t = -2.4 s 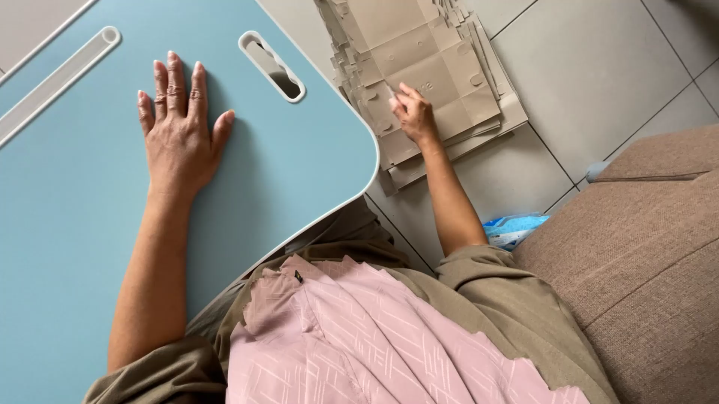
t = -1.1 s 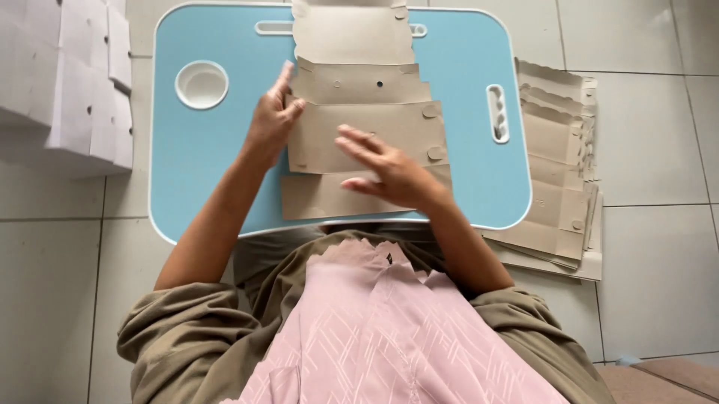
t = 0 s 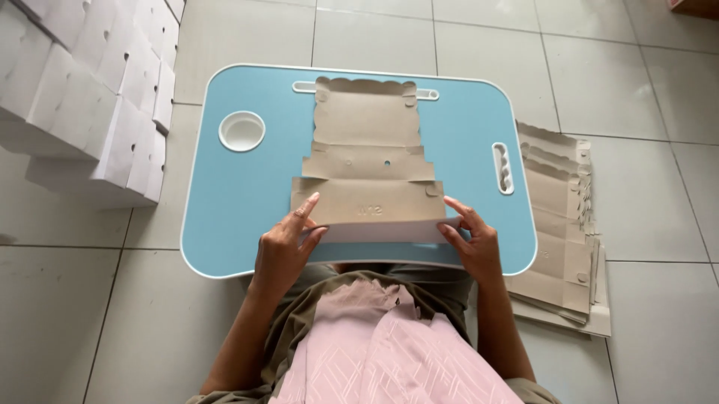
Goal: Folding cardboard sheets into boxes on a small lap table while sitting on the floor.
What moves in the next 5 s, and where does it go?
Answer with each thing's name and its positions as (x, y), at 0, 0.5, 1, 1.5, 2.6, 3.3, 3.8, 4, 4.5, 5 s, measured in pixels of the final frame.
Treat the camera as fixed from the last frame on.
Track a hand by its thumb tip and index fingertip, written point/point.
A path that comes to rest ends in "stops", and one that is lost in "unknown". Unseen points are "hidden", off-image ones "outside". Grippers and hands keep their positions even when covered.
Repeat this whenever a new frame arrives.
brown and white die-cut cardboard box sheet: (366, 166) (373, 168) (373, 165) (369, 159) (387, 147) stops
left hand: (324, 228)/(316, 195) (382, 262)/(378, 224) (361, 266)/(354, 219) (346, 256)/(348, 216) (384, 176)/(396, 141) (399, 187)/(407, 157) (402, 184)/(402, 152) (381, 153)/(381, 122) (371, 132)/(364, 104) (368, 129)/(361, 101)
right hand: (441, 228)/(446, 199) (404, 230)/(413, 204) (402, 261)/(430, 214) (407, 267)/(425, 211) (451, 141)/(454, 126) (405, 101)/(401, 81) (386, 112)/(400, 117) (386, 113)/(399, 118) (381, 120)/(381, 110) (373, 156)/(364, 136)

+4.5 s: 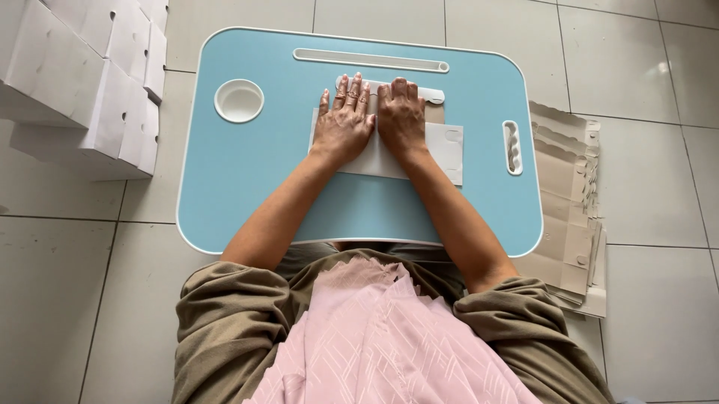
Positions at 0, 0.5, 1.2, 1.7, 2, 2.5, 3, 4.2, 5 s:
brown and white die-cut cardboard box sheet: (386, 132) (389, 131) (386, 130) (388, 133) (388, 133) (387, 134) (387, 134) (396, 153) (393, 145)
left hand: (372, 117)/(366, 86) (369, 113)/(363, 82) (371, 118)/(374, 89) (371, 119)/(375, 92) (371, 118)/(375, 93) (364, 109)/(365, 77) (350, 82)/(345, 86) (382, 96)/(378, 102) (362, 84)/(360, 97)
right hand: (384, 103)/(384, 93) (374, 143)/(366, 122) (380, 107)/(387, 87) (406, 97)/(407, 90) (426, 98)/(428, 87) (424, 93)/(432, 93) (423, 93)/(434, 87) (394, 103)/(399, 98) (418, 93)/(424, 98)

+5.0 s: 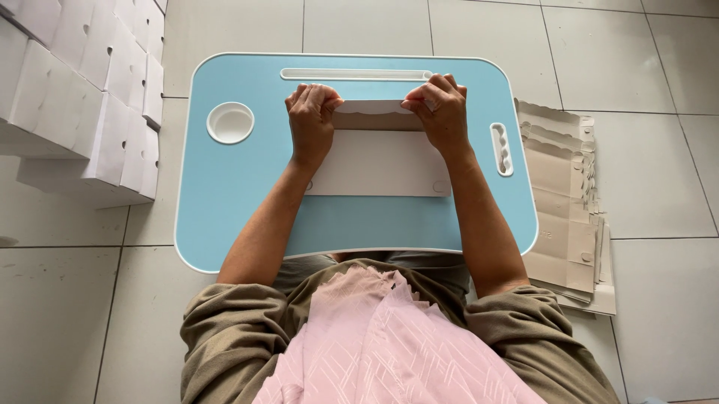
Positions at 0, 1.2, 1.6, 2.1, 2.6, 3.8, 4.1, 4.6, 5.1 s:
brown and white die-cut cardboard box sheet: (377, 148) (369, 147) (369, 153) (366, 149) (364, 150) (369, 142) (373, 143) (372, 151) (373, 164)
left hand: (342, 93)/(341, 104) (383, 207)/(388, 170) (383, 236)/(373, 196) (384, 231)/(373, 193) (341, 220)/(325, 184) (322, 189)/(314, 124) (316, 165)/(294, 101) (297, 201)/(298, 197) (349, 237)/(335, 237)
right hand: (397, 96)/(405, 101) (394, 192)/(391, 164) (386, 224)/(387, 196) (380, 217)/(378, 194) (388, 214)/(378, 197) (421, 173)/(433, 122) (443, 149)/(441, 126) (459, 198)/(455, 195) (418, 234)/(417, 211)

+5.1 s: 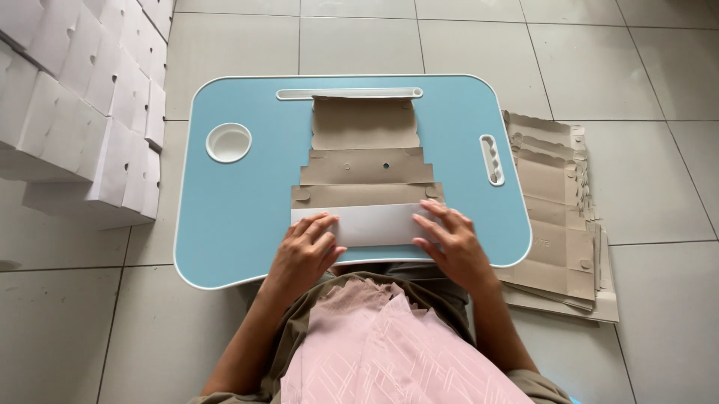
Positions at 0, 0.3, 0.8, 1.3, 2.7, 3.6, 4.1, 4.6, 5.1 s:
left hand: (345, 245)/(332, 246) (357, 235)/(345, 236) (322, 249)/(304, 208) (321, 252)/(306, 209) (304, 244)/(310, 249) (390, 278)/(392, 229) (384, 278)/(396, 232) (384, 277)/(397, 231) (390, 276)/(399, 232)
right hand: (413, 240)/(411, 218) (370, 246)/(368, 221) (427, 226)/(433, 194) (425, 226)/(430, 195) (423, 242)/(416, 216) (404, 250)/(389, 235) (446, 185)/(449, 160) (388, 182)/(384, 152) (383, 186)/(376, 159)

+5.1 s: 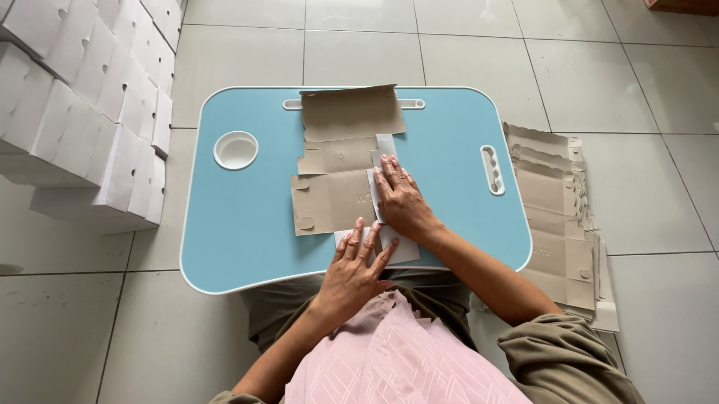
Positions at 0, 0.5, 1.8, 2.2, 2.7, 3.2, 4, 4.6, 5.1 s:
brown and white die-cut cardboard box sheet: (353, 180) (354, 176) (359, 175) (360, 175) (361, 177) (360, 176) (369, 187) stops
left hand: (390, 284)/(398, 240) (294, 207)/(287, 179) (309, 167)/(312, 138) (370, 177)/(357, 149) (377, 181)/(382, 153) (368, 182)/(380, 154) (383, 202)/(389, 167) (383, 205)/(390, 169) (389, 202)/(389, 167)
right hand: (383, 195)/(376, 168) (375, 189)/(374, 165) (375, 190)/(375, 167) (375, 190)/(375, 167) (375, 191)/(377, 166) (374, 190)/(375, 167) (405, 103)/(402, 87) (401, 103)/(397, 94) (411, 91)/(402, 82)

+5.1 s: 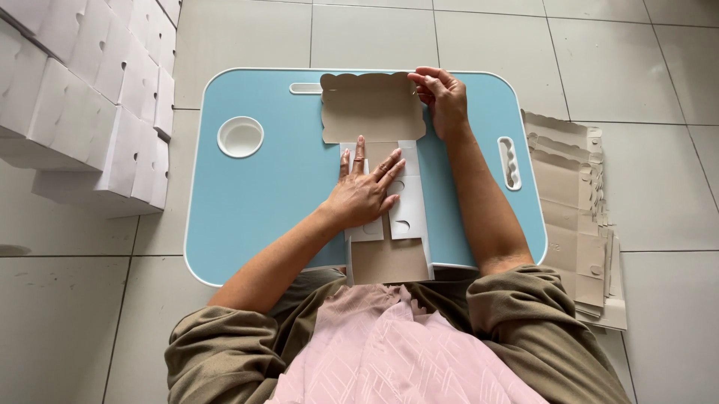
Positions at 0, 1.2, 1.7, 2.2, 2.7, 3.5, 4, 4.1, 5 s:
brown and white die-cut cardboard box sheet: (379, 177) (378, 178) (380, 176) (382, 175) (384, 176) (383, 177) (382, 163) stops
left hand: (398, 197)/(400, 160) (313, 103)/(303, 83) (349, 113)/(347, 95) (364, 107)/(346, 76) (374, 107)/(349, 81) (361, 152)/(352, 123) (359, 138)/(351, 110) (358, 138)/(350, 110) (368, 114)/(354, 105)
right hand: (426, 79)/(418, 69) (390, 101)/(382, 84) (404, 96)/(402, 68) (392, 96)/(402, 63) (373, 99)/(393, 76) (391, 147)/(404, 114) (385, 129)/(400, 101) (386, 128)/(401, 102) (405, 103)/(401, 90)

